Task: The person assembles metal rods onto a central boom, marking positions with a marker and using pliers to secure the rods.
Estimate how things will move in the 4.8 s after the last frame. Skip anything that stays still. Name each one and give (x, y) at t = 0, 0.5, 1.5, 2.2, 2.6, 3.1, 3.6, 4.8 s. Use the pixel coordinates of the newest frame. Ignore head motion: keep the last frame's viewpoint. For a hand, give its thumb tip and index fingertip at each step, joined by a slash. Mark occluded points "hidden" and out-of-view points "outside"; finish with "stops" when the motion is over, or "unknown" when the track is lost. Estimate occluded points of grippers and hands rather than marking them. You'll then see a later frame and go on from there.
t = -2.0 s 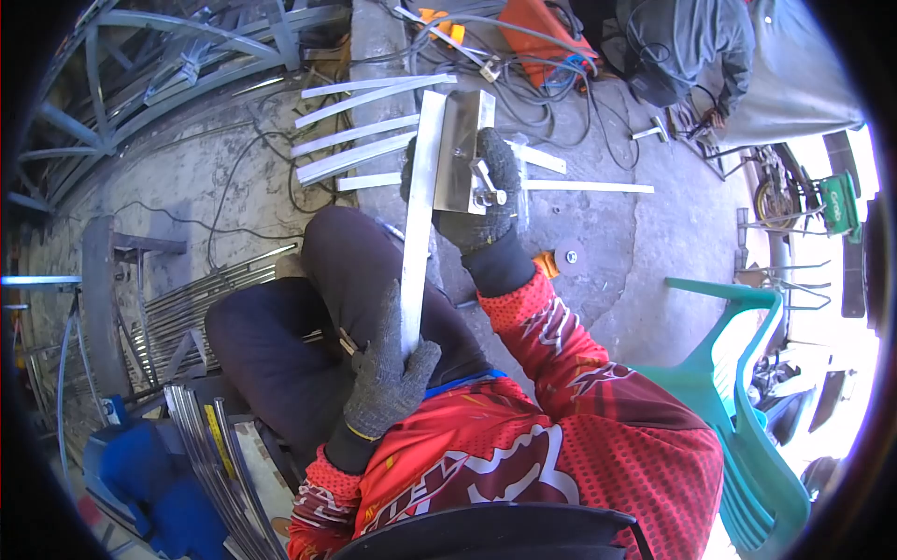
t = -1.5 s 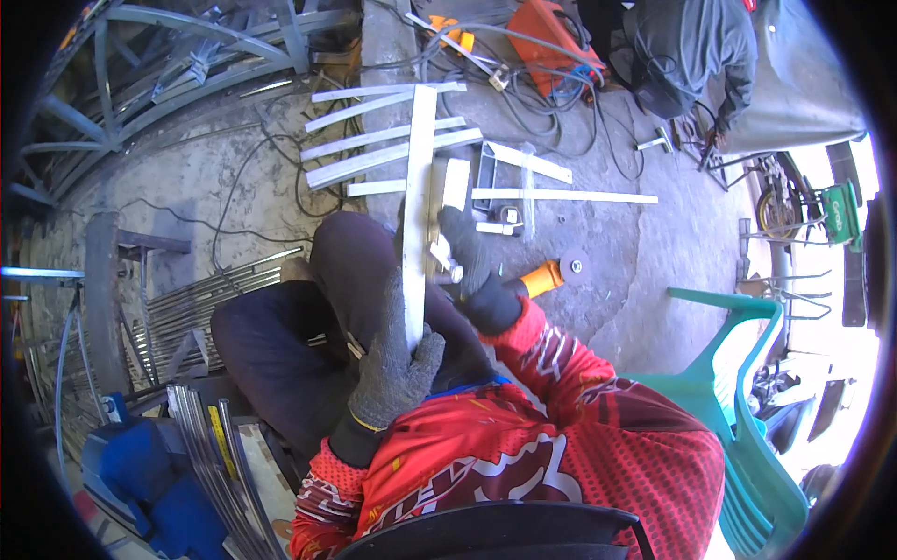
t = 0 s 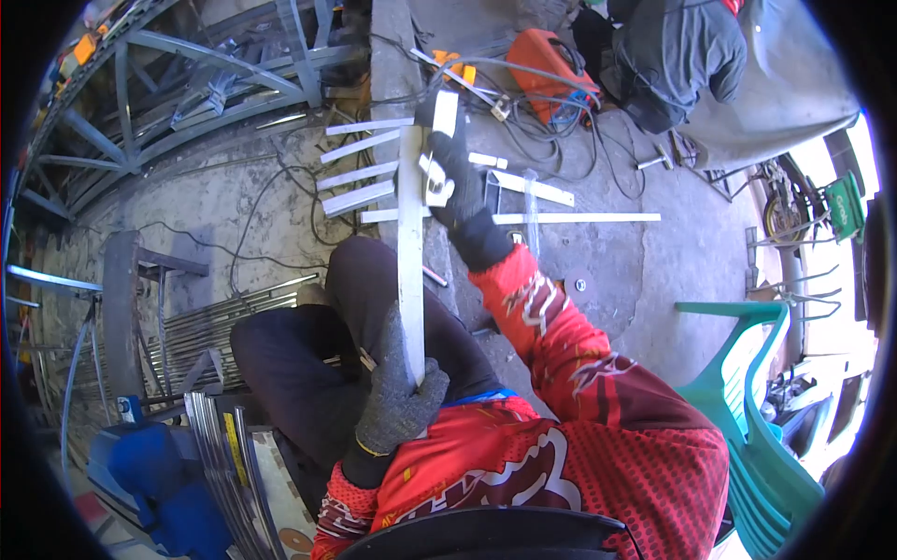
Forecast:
aluminium square tube: (411, 252) (409, 250) (394, 253) (401, 244) (379, 247) (349, 264) (334, 281) (342, 288)
metal jig block with bolts: (440, 148) (434, 107) (426, 192) (433, 131) (406, 188) (375, 264) (377, 279) (355, 212)
left hand: (422, 375)/(395, 313) (418, 368)/(388, 310) (414, 362)/(384, 314) (409, 360)/(383, 303) (406, 354)/(374, 301) (353, 314)/(347, 286) (332, 283)/(327, 270) (330, 286)/(333, 273)
right hand: (422, 180)/(421, 151) (436, 107)/(424, 99) (431, 174)/(416, 171) (430, 129)/(423, 120) (405, 194)/(403, 170) (373, 260)/(361, 243) (375, 279)/(366, 275) (354, 251)/(350, 216)

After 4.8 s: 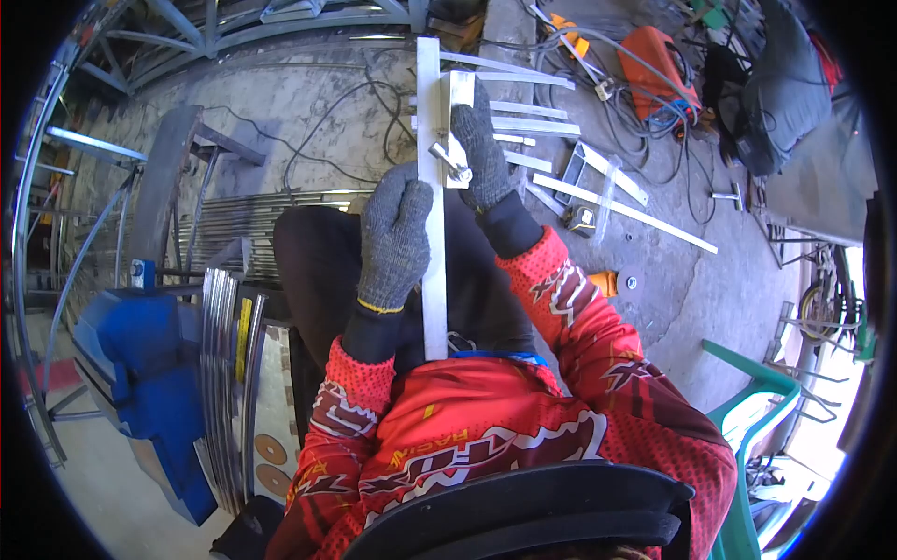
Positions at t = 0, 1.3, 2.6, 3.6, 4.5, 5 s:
aluminium square tube: (432, 193) (388, 161) (368, 144) (366, 148) (356, 132) (357, 121)
metal jig block with bolts: (457, 129) (404, 255) (411, 266) (401, 217) (383, 246) (382, 238)
left hand: (420, 187)/(426, 175) (375, 138)/(377, 128) (337, 114)/(338, 104) (337, 117)/(333, 110) (322, 98)/(323, 96) (339, 115)/(339, 105)
right hand: (444, 167)/(450, 131) (401, 246)/(403, 202) (394, 267)/(399, 233) (389, 261)/(396, 212) (379, 244)/(375, 187) (380, 226)/(386, 174)

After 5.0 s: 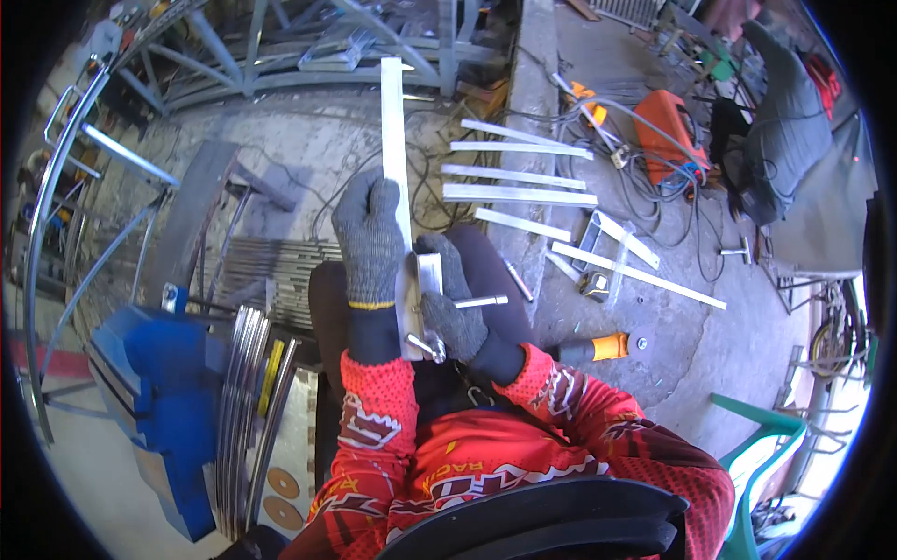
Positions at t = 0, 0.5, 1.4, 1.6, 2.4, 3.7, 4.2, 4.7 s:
aluminium square tube: (398, 189) (459, 259) (527, 142) (528, 164) stops
aluminium square tube: (517, 147) (517, 147) (517, 147) (517, 147) (517, 147) (520, 155) (524, 153) (511, 121)
metal jig block with bolts: (423, 301) (505, 99) (446, 258) (453, 258) (449, 271) (446, 258) stops
left hand: (390, 187)/(389, 177) (453, 266)/(451, 255) (510, 149)/(516, 135) (529, 162)/(536, 149) (525, 154)/(532, 144) (454, 139)/(454, 135) (462, 130)/(460, 131) (443, 91)/(443, 98)
right hand: (422, 291)/(429, 246) (510, 101)/(500, 89) (454, 239)/(424, 253) (461, 233)/(429, 241) (450, 239)/(423, 244) stops

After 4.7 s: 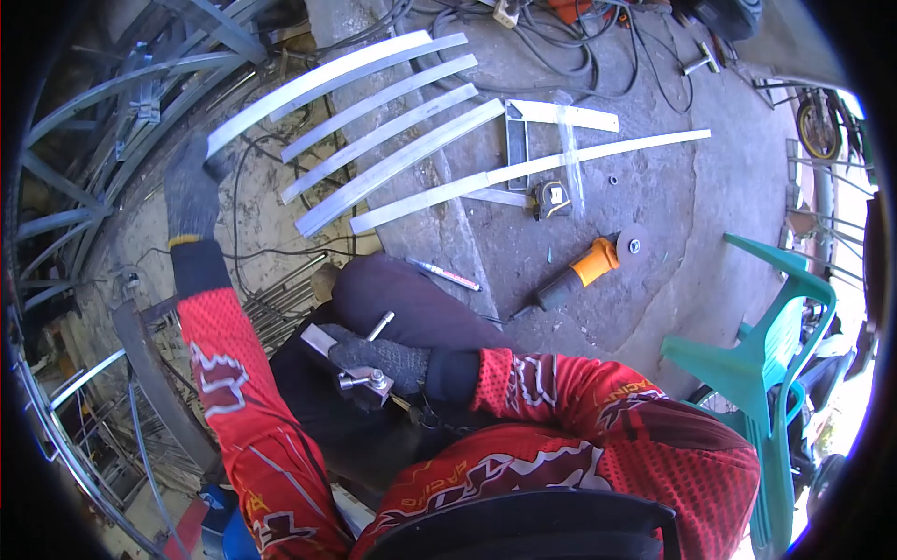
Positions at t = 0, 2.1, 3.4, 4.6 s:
aluminium square tube: (317, 78) (335, 453) (306, 446) (270, 465)
metal jig block with bolts: (343, 364) (376, 397) (351, 396) (340, 461)
left hand: (200, 139)/(210, 139) (367, 451)/(354, 442) (286, 420)/(292, 409) (213, 443)/(180, 413)
right hand: (334, 350)/(319, 343) (390, 430)/(364, 366) (343, 407)/(319, 351) (355, 479)/(314, 451)

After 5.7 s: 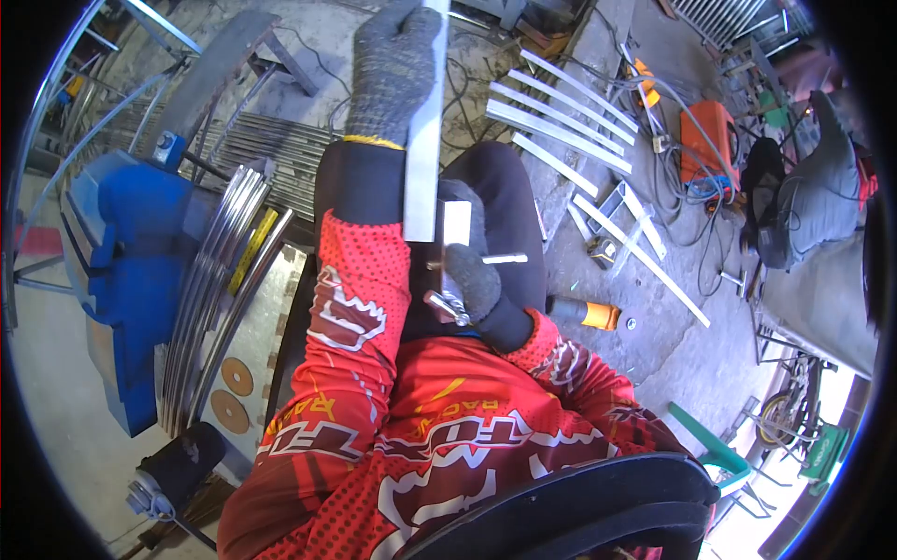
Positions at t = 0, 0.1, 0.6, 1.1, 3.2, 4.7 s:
aluminium square tube: (429, 91) (410, 95) (437, 107) (433, 109) (438, 88) (479, 73)
metal jig block with bolts: (450, 256) (476, 247) (443, 232) (451, 231) (457, 138) (496, 144)
left hand: (432, 17)/outside (414, 12)/outside (449, 29)/(455, 8) (439, 21)/(429, 16) (436, 33)/(429, 8) (472, 49)/(474, 17)
right hand: (428, 279)/(440, 228) (421, 292)/(441, 238) (421, 232)/(441, 179) (415, 268)/(435, 203) (450, 138)/(454, 103) (470, 130)/(490, 95)

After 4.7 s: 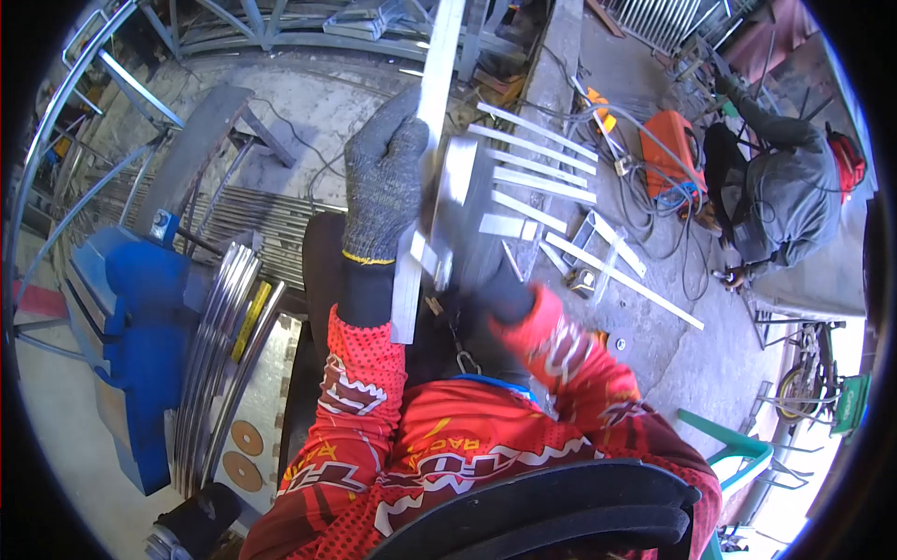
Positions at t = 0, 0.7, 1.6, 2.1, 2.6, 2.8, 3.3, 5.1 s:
aluminium square tube: (428, 147) (432, 165) (474, 219) (501, 263) (494, 267) (483, 274) (501, 260) (492, 261)
metal jig block with bolts: (451, 207) (443, 253) (501, 209) (538, 202) (519, 213) (500, 262) (534, 200) (535, 164)
left hand: (419, 127)/(417, 96) (425, 144)/(426, 111) (467, 205)/(466, 172) (497, 262)/(498, 226) (492, 268)/(493, 231) (481, 271)/(481, 244) (502, 271)/(504, 238) (496, 294)/(485, 238)
right hand: (427, 198)/(441, 164) (438, 204)/(446, 174) (499, 200)/(510, 165) (520, 207)/(529, 185) (524, 220)/(511, 207) (492, 251)/(485, 235) (521, 220)/(536, 197) (516, 191)/(530, 171)

